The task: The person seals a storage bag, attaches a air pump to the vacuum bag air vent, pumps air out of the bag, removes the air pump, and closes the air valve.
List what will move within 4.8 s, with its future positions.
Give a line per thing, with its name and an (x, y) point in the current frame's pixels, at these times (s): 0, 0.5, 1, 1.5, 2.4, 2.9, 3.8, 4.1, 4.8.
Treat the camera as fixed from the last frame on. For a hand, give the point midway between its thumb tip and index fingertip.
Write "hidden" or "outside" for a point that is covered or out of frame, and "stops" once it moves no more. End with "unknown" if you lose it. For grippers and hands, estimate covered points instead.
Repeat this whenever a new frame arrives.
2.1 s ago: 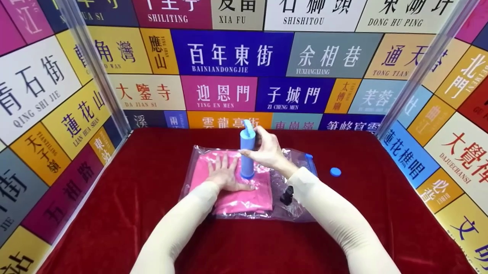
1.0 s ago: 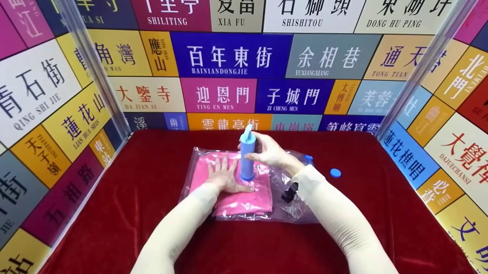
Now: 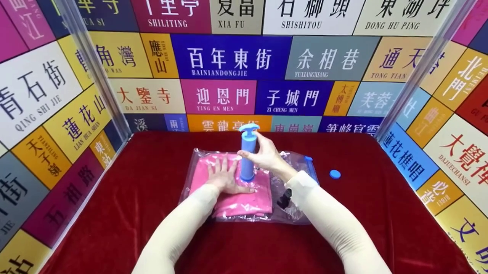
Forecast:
right hand: (246, 141) (246, 143) (246, 143) (245, 140) (247, 142) (245, 142) (247, 141) (250, 130) (253, 125)

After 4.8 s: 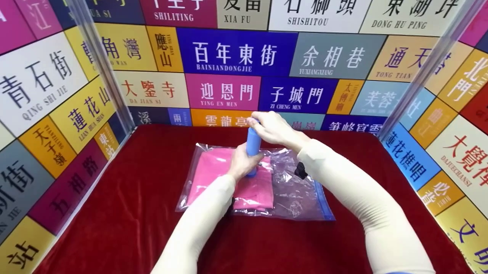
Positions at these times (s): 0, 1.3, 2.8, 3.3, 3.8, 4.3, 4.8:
right hand: (256, 121) (259, 93) (256, 83) (253, 106) (250, 121) (251, 122) (256, 106)

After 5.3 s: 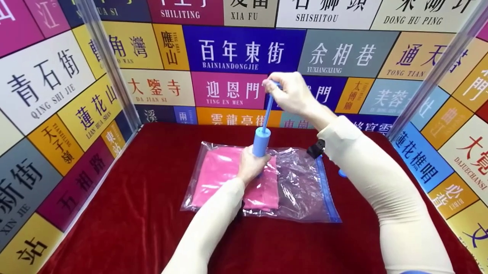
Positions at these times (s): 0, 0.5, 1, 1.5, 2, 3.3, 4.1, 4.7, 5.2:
right hand: (271, 84) (274, 67) (276, 71) (266, 91) (262, 114) (261, 120) (267, 100) (270, 79) (273, 69)

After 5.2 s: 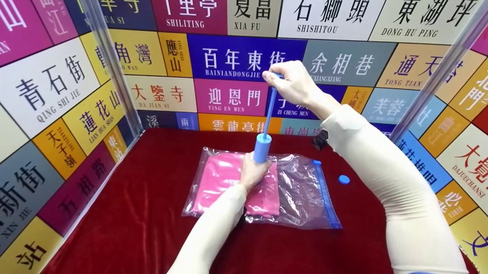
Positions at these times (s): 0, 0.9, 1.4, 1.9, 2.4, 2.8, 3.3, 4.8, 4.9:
right hand: (276, 77) (273, 84) (265, 107) (262, 128) (262, 129) (262, 122) (266, 101) (276, 76) (274, 77)

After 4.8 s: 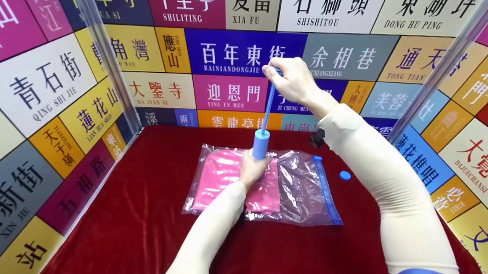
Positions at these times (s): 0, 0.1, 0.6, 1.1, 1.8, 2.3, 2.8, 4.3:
right hand: (276, 71) (274, 73) (267, 91) (264, 110) (262, 125) (264, 120) (271, 97) (272, 76)

